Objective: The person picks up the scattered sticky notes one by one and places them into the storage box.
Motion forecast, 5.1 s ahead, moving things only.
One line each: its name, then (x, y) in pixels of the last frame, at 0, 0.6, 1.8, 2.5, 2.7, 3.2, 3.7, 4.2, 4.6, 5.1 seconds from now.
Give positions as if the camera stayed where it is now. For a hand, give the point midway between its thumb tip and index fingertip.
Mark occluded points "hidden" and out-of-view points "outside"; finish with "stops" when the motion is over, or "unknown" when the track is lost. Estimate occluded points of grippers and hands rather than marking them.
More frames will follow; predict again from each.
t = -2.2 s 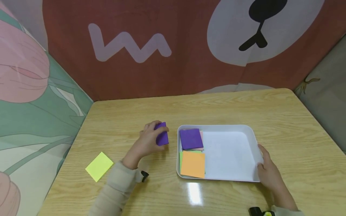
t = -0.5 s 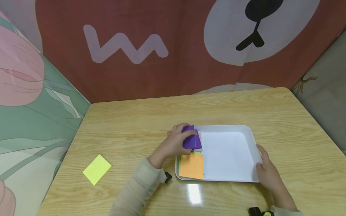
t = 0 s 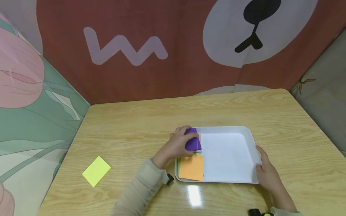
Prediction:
left hand: (197, 145) (199, 146) (200, 145) (178, 143) (170, 144) (164, 145) (156, 146) (149, 144) (140, 146) (136, 149)

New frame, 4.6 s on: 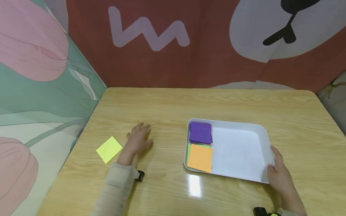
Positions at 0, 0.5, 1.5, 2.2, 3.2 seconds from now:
left hand: (152, 133) (148, 135) (135, 141) (131, 143) (120, 149)

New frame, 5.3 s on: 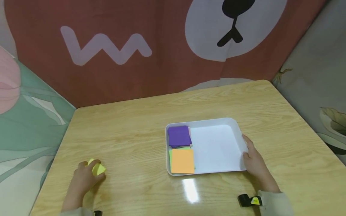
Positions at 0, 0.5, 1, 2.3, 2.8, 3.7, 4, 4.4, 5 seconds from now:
yellow sticky note pad: (95, 170) (95, 171) (98, 171) (117, 163) (132, 156) (159, 152) (164, 152) (168, 152) (173, 154)
left hand: (102, 169) (103, 172) (104, 172) (123, 165) (140, 160) (167, 159) (171, 158) (177, 159) (182, 161)

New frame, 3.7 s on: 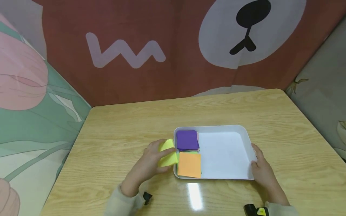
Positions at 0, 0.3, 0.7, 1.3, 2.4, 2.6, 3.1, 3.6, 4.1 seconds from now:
yellow sticky note pad: (168, 154) (172, 153) (176, 155) (181, 156) (189, 159) (190, 160) (191, 162) stops
left hand: (175, 160) (179, 160) (184, 162) (189, 164) (197, 167) (197, 168) (198, 170) stops

